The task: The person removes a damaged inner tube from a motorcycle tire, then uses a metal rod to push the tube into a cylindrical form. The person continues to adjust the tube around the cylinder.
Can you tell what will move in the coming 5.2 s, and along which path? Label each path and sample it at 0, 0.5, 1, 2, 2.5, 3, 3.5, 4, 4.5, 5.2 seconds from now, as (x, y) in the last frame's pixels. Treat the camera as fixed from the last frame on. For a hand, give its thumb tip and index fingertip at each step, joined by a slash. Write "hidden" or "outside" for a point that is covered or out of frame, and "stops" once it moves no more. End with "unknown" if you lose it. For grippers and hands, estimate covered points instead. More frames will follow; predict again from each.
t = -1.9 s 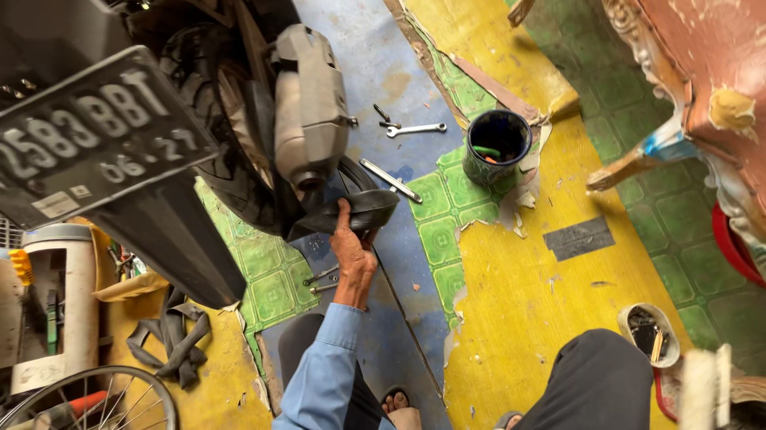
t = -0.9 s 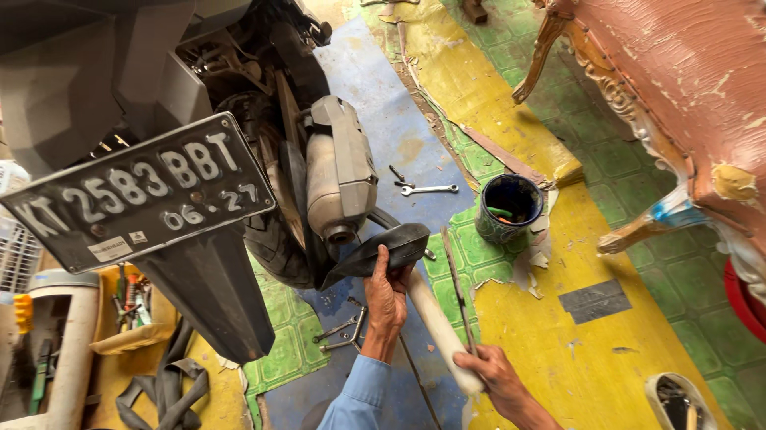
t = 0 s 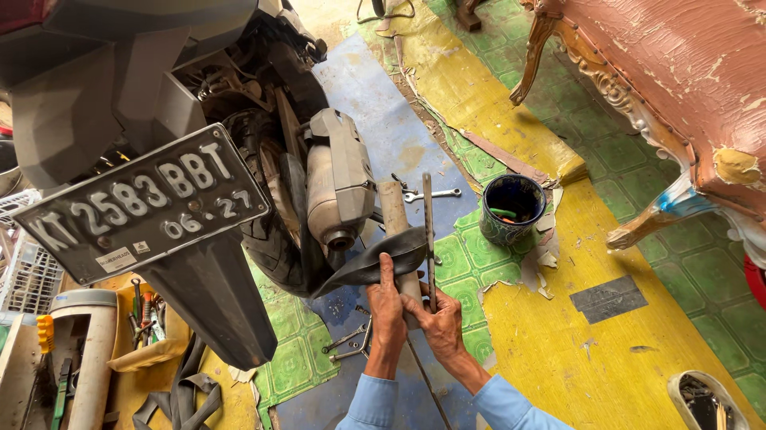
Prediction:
black rubber inner tube: (393, 254) (391, 258) (399, 276) (406, 279) (389, 281) (410, 290) (396, 284) (375, 281) stops
white plastic pipe: (401, 251) (399, 263) (408, 288) (414, 291) (395, 286) (424, 296) (418, 286) (395, 273) (393, 268) (381, 283)
thin metal hacksaw blade: (430, 242) (402, 188) (427, 228) hidden hidden hidden hidden (295, 93) hidden hidden
left hand: (384, 258)/(401, 260) (375, 258)/(405, 272) (386, 271)/(409, 294) (398, 276)/(412, 308) (377, 276)/(389, 304) (412, 294)/(387, 316) (404, 289)/(390, 313) (378, 280)/(371, 304) (378, 279)/(368, 305) (365, 277)/(373, 305)
right hand: (406, 301)/(409, 291) (430, 245)/(418, 224) (429, 281)/(425, 281) (404, 255)/(398, 251) (415, 220)/(414, 228) (391, 145)/(392, 156) (313, 125)/(302, 131) (304, 120)/(292, 127) (299, 114)/(292, 121) (379, 236)/(381, 246)

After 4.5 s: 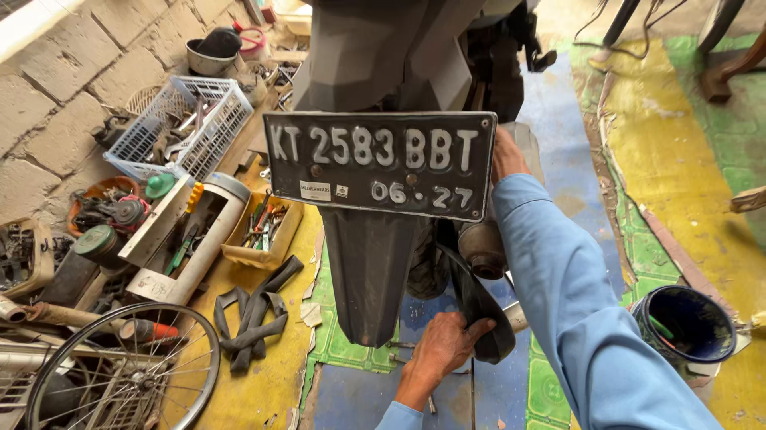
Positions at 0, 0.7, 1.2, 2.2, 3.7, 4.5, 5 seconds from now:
black rubber inner tube: (485, 320) (491, 317) (506, 301) (512, 322) (498, 339) (500, 330) (514, 317)
white plastic pipe: (512, 318) (495, 327) (505, 299) (508, 331) (497, 352) (500, 341) (516, 330)
thin metal hacksaw blade: hidden hidden hidden hidden hidden (512, 229) (555, 280)
left hand: (492, 320)/(464, 336) (483, 312)/(473, 341) (486, 289)/(473, 321) (488, 302)/(505, 341) (486, 330)/(514, 347) (482, 310)/(522, 332) (495, 304)/(533, 328)
right hand: (489, 115)/(476, 119) (499, 271)/(493, 280) (512, 283)/(515, 287) (547, 335)/(540, 329) (504, 341)/(493, 312) (525, 314)/(516, 299) (526, 317)/(531, 327)

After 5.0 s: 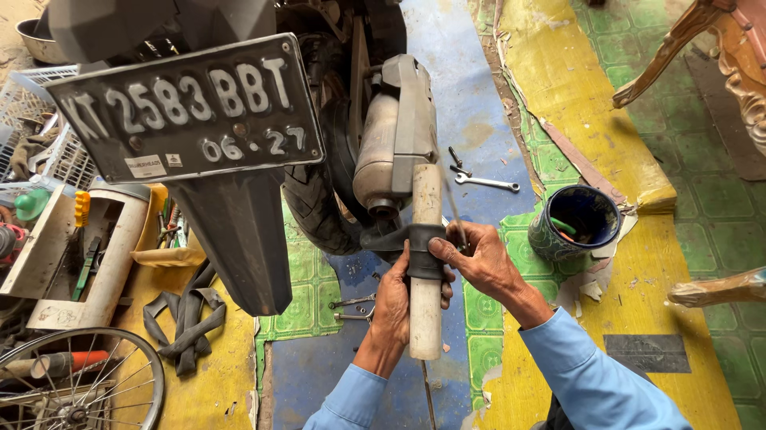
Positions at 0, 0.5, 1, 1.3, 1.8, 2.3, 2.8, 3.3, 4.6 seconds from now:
black rubber inner tube: (423, 250) (421, 258) (416, 254) (416, 252) (389, 212) (404, 219) (404, 223) stops
white plastic pipe: (426, 262) (424, 270) (417, 269) (416, 266) (391, 228) (404, 235) (405, 239) (405, 241) (412, 240)
thin metal hacksaw blade: (452, 205) (451, 174) (450, 141) (442, 156) (427, 122) (389, 218) (386, 252) (411, 224) (406, 255)
left hand: (403, 242)/(441, 256) (404, 248)/(439, 264) (407, 252)/(436, 269) (409, 251)/(437, 267) (385, 219)/(413, 227) (388, 218)/(420, 234) (389, 223)/(419, 234) (394, 227)/(423, 239) (389, 222)/(426, 239)
right hand: (430, 247)/(440, 255) (431, 253)/(438, 259) (457, 230)/(453, 230) (470, 217)/(467, 219) (465, 191)/(462, 184) (438, 221)/(435, 214) (444, 217)/(437, 214) (444, 211)/(438, 207) (447, 222)/(436, 220)

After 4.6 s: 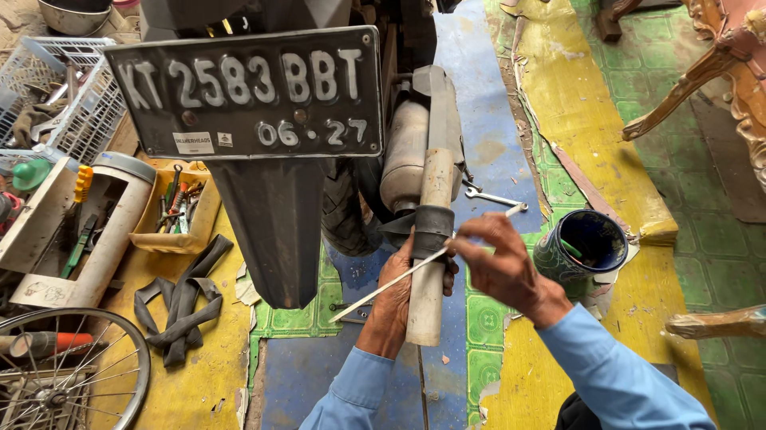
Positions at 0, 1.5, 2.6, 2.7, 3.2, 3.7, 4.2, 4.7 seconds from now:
thin metal hacksaw blade: (429, 260) (446, 226) (451, 216) (450, 235) (437, 260) (447, 226) (459, 232) (437, 254)
right hand: (472, 232)/(464, 229) (490, 218)/(481, 213) (493, 214)/(488, 209) (489, 224)/(483, 219) (482, 238)/(469, 235) (491, 220)/(481, 215) (491, 227)/(477, 222) (480, 234)/(471, 229)

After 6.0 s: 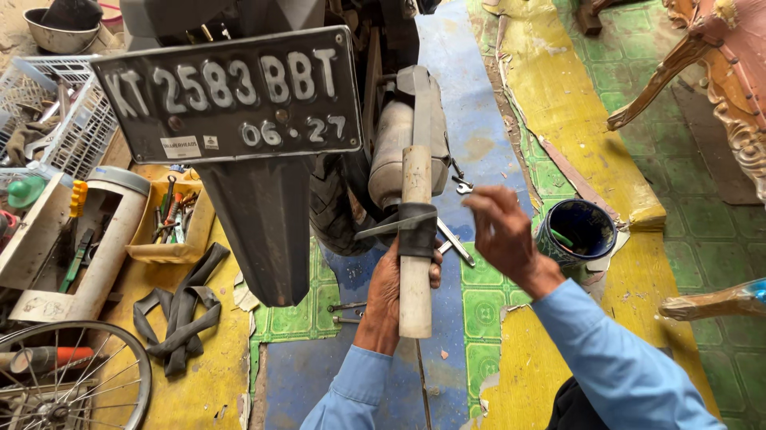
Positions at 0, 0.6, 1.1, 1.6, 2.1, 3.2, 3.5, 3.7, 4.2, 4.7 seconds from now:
white plastic pipe: (415, 242) (418, 244) (418, 245) (422, 243) (423, 243) (429, 243) stops
thin metal hacksaw blade: (419, 220) (420, 241) (427, 216) (422, 257) (436, 234) (443, 229) (434, 246) (436, 222) (433, 244) (435, 217)
right hand: (466, 213)/(460, 209) (460, 223)/(450, 218) (465, 212)/(459, 208) (465, 227)/(453, 225) (470, 221)/(458, 216) (478, 220)/(465, 214) (468, 225)/(460, 222) (480, 214)/(468, 210) (471, 224)/(461, 221) (480, 216)/(467, 211)

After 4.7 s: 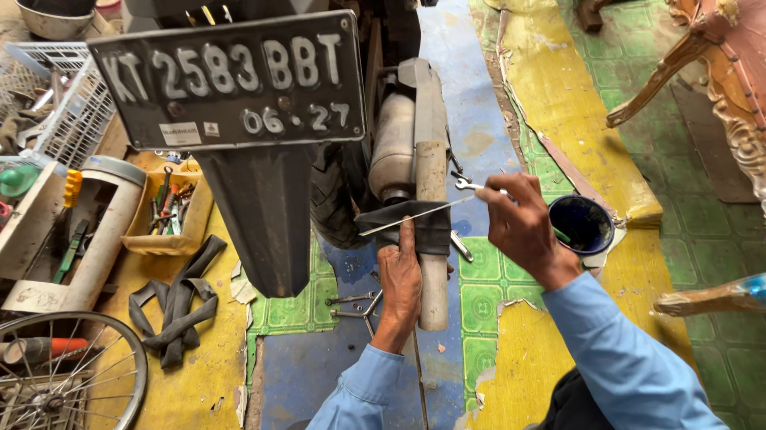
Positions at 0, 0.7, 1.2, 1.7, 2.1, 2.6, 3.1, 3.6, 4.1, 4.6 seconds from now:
black rubber inner tube: (419, 226) (418, 224) (420, 221) (420, 222) (415, 220) (403, 214) (419, 220) (392, 221) (402, 230) (405, 234)
white plastic pipe: (432, 236) (430, 235) (429, 235) (424, 234) (418, 233) (403, 227) (422, 234) (394, 237) (405, 245) (407, 246)
thin metal hacksaw blade: (436, 210) (433, 214) (429, 242) (447, 212) (461, 189) (413, 235) (420, 230) (432, 226) (415, 249) (415, 225)
left hand: (413, 229)/(424, 227) (406, 219)/(440, 244) (403, 220)/(440, 240) (399, 220)/(436, 237) (396, 217)/(434, 232) (395, 221)/(423, 226) (410, 226)/(436, 233) (389, 230)/(417, 237) (394, 237)/(419, 244) (391, 236)/(419, 246)
right hand: (480, 209)/(467, 204) (477, 212)/(466, 206) (470, 220)/(457, 216) (469, 208)/(463, 205) (470, 206)/(463, 200) (453, 209)/(441, 206) (465, 215)/(458, 210) (467, 212)/(458, 209) (450, 231)/(439, 225) (450, 217)/(439, 211)

